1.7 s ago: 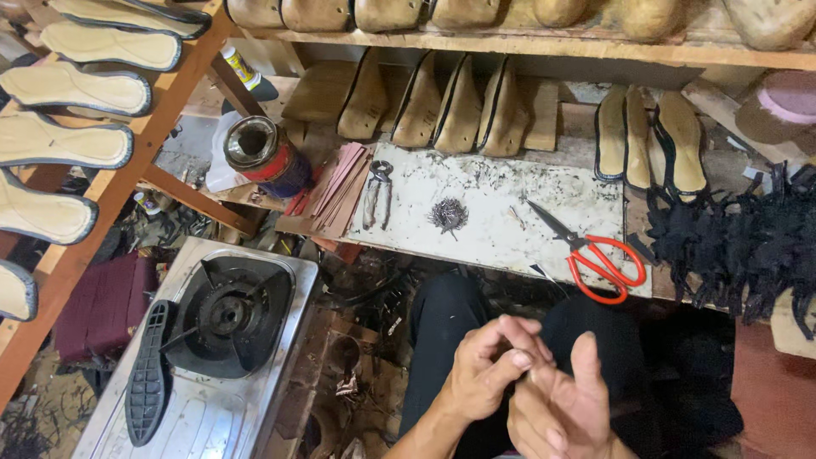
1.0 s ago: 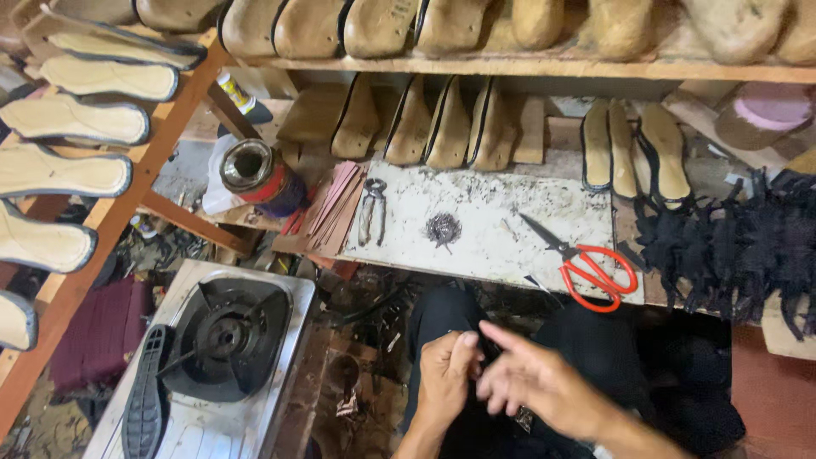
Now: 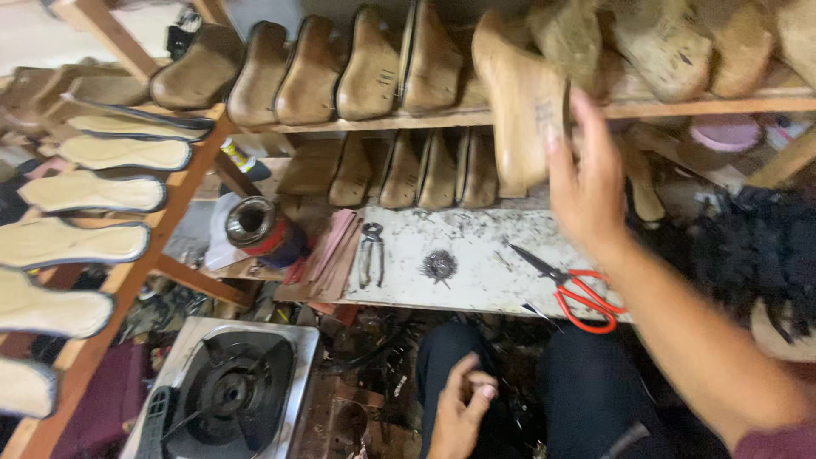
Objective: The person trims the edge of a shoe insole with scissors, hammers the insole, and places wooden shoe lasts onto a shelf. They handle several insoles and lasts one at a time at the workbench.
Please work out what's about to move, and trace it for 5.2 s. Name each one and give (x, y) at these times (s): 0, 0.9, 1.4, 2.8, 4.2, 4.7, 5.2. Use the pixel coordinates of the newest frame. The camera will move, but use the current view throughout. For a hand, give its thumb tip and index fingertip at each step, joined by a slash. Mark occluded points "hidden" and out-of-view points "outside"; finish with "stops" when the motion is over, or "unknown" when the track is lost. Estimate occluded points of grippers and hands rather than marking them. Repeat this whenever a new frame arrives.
wooden shoe last: (523, 105) (533, 384) (598, 409) (535, 386) (525, 417) (522, 390) (525, 392)
tan insole with black edge: hidden (663, 174) (590, 395) (537, 378) (520, 437) (523, 406) (524, 384)
left hand: (491, 387)/(478, 359) (504, 405)/(510, 354) (514, 400)/(528, 355) (487, 403)/(467, 358) (443, 435)/(443, 407) (459, 405)/(454, 387) (479, 379)/(471, 368)
right hand: (556, 144)/(575, 103) (673, 208)/(688, 176) (557, 398)/(546, 370) (495, 392)/(490, 372) (581, 446)/(583, 405) (584, 398)/(581, 378) (469, 290)/(469, 280)

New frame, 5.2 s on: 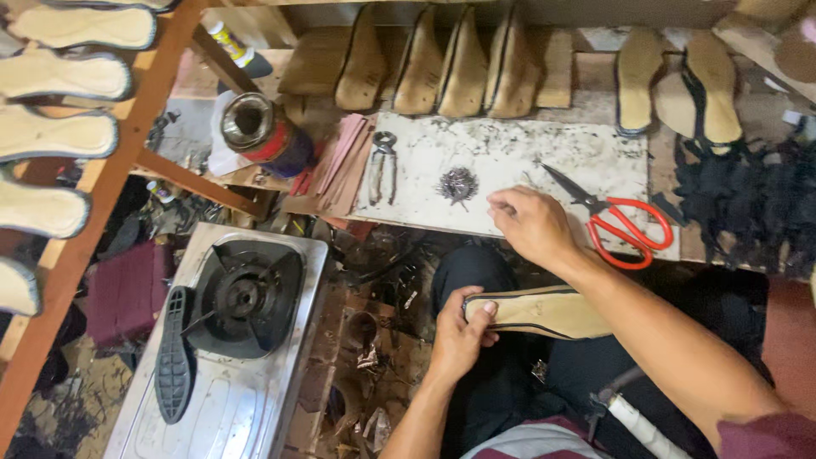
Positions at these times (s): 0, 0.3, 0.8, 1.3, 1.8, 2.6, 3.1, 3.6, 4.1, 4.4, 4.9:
tan insole with black edge: (538, 312) (537, 309) (542, 309) (541, 309) (544, 309) (551, 305) (552, 304) (579, 298) (570, 301) (547, 303) (551, 305)
hammer with white-wrapped handle: (637, 423) (637, 423) (637, 423) (637, 423) (637, 423) (637, 423) (637, 423) (637, 423) (637, 423) (621, 412) (588, 389)
small metal nail: hidden hidden hidden (476, 170) (488, 160) (470, 288) (470, 291) (471, 292) (473, 293) hidden hidden
right hand: (491, 211)/(492, 201) (476, 195)/(480, 192) (470, 193)/(471, 185) (476, 177)/(477, 176) (487, 166)/(490, 160) (474, 288)/(476, 281) (474, 290)/(475, 282) (467, 297)/(471, 292) (479, 294)/(479, 290) (583, 390)/(590, 363) (575, 415)/(577, 361)

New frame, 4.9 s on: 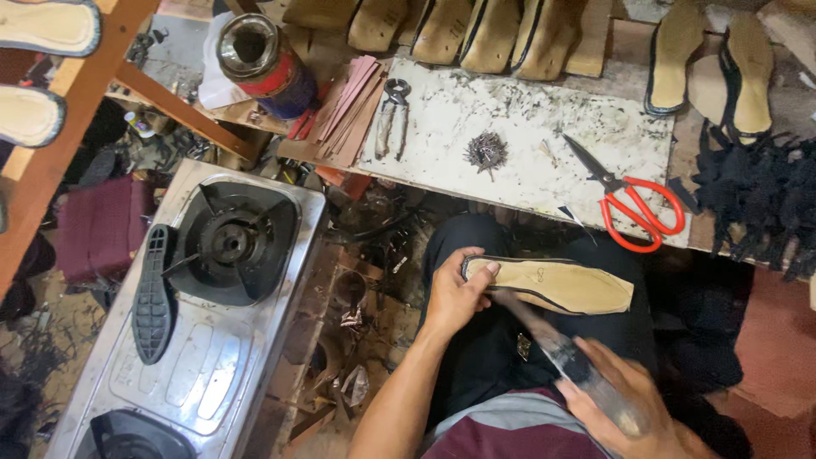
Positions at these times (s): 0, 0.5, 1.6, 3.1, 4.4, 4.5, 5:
wooden shoe last: (548, 298) (547, 291) (543, 300) (535, 354) (514, 324) (519, 327) (565, 349)
tan insole with black edge: (549, 283) (549, 281) (545, 290) (535, 347) (508, 321) (515, 325) (560, 344)
hammer with white-wrapped handle: (580, 367) (506, 296) (606, 396) hidden (626, 419) stops
small metal nail: hidden hidden hidden hidden (544, 190) (556, 228) (597, 309)
left hand: (493, 266)/(483, 254) (494, 265)/(484, 254) (486, 273)/(481, 259) (535, 335)/(534, 311) (500, 277)/(505, 269) (511, 280)/(515, 268) (592, 307)/(588, 291)
right hand: (561, 391)/(571, 340) (511, 328)/(502, 288) (616, 423)/(624, 384) (546, 350)/(557, 304) (546, 191)/(544, 187) (562, 223)/(559, 220) (604, 322)/(596, 311)

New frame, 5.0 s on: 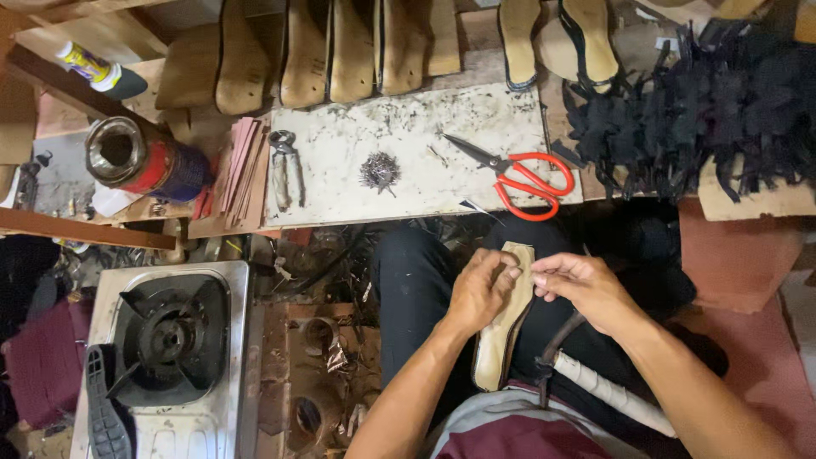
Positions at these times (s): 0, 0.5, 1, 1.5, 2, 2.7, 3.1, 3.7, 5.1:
wooden shoe last: (509, 319) (504, 318) (502, 317) (504, 318) (503, 316) (502, 316) (501, 316) (493, 319) (438, 371)
tan insole with black edge: (504, 316) (498, 316) (497, 315) (500, 316) (499, 314) (496, 313) (496, 313) (475, 301) (403, 290)
hammer with white-wrapped handle: (589, 380) (589, 380) (589, 380) (597, 338) (580, 327) (552, 297) (556, 305) (591, 368) (591, 368)
red-handled scissors: (513, 172) (513, 172) (513, 172) (513, 172) (513, 172) (513, 172) (513, 172) (513, 172) (495, 354)
small metal nail: (532, 270) (511, 275) (506, 279) (512, 279) (513, 276) hidden hidden hidden hidden
left hand: (519, 271)/(513, 258) (510, 283)/(509, 261) (502, 282)/(505, 276) (506, 282)/(509, 278) (505, 278)/(508, 273) (512, 289)/(490, 260) (512, 289)/(492, 258) (504, 312)/(475, 241) (384, 316)/(402, 292)
right hand: (540, 280)/(532, 272) (522, 276)/(514, 272) (545, 343)/(547, 323) (566, 345)/(570, 312) (562, 336)/(566, 303) (549, 318)/(551, 304) (557, 327)/(559, 320) (574, 311)/(575, 284) (498, 372)/(493, 332)

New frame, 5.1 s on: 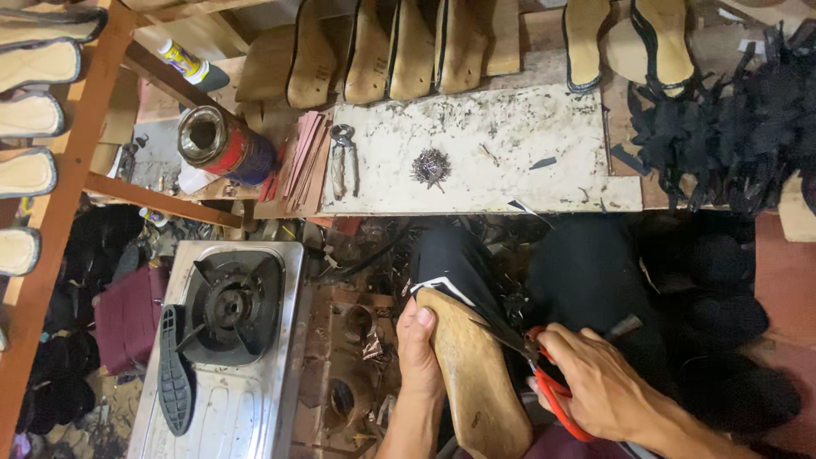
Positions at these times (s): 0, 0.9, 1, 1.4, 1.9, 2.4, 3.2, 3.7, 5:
wooden shoe last: (474, 372) (494, 388) (492, 386) (497, 390) (544, 385) (428, 291) (378, 303) (382, 324) (391, 307)
tan insole with black edge: (446, 288) (484, 315) (483, 315) (482, 312) (547, 306) (506, 295) (451, 281) (432, 295) hidden
red-handled scissors: (535, 363) (551, 366) (549, 364) (559, 359) (569, 297) (561, 322) (534, 375) (541, 369) (526, 361)
left hand: (425, 311)/(444, 290) (457, 334)/(472, 313) (461, 334)/(476, 316) (470, 333)/(484, 318) (503, 316)/(525, 280) (496, 326)/(488, 297) (440, 322)/(432, 293) (456, 357)/(444, 319) (446, 333)/(443, 304)
right hand: (537, 383)/(535, 341) (546, 378)/(543, 342) (543, 377)/(541, 342) (558, 370)/(579, 361) (555, 329)/(554, 308) (533, 340)/(528, 336) (518, 397)/(528, 371) (530, 387)/(541, 366) (508, 372)/(528, 356)

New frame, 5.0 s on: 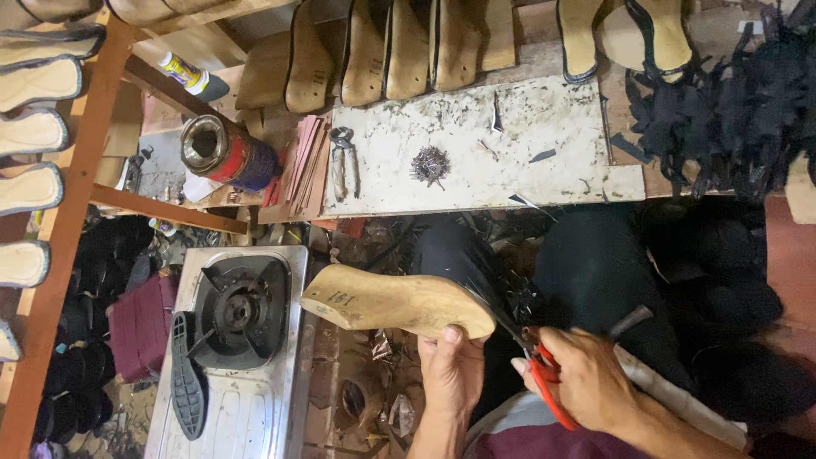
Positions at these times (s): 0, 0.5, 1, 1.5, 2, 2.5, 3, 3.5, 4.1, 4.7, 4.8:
wooden shoe last: (395, 303) (405, 297) (458, 286) (475, 192) outside outside hidden hidden hidden hidden hidden
tan insole with black edge: hidden hidden hidden (457, 172) outside outside hidden hidden hidden hidden hidden
red-handled scissors: (533, 353) (555, 203) (559, 155) stops
left hand: (451, 328)/(448, 299) (473, 322)/(459, 300) (460, 306)/(441, 278) (452, 291)/(451, 275) (476, 294)/(480, 274) (470, 284)/(471, 275) (458, 284)/(463, 265) (494, 312)/(474, 303) (515, 357)/(487, 276) (509, 344)/(502, 289) (489, 322)/(497, 302)
right hand: (515, 365)/(535, 348) (565, 228)/(574, 201) (531, 290)/(505, 214) (537, 247)/(541, 160) outside (452, 26)/outside (515, 291)/(506, 262) (520, 318)/(505, 301) (512, 371)/(488, 364) (523, 340)/(504, 346) (557, 315)/(528, 317)

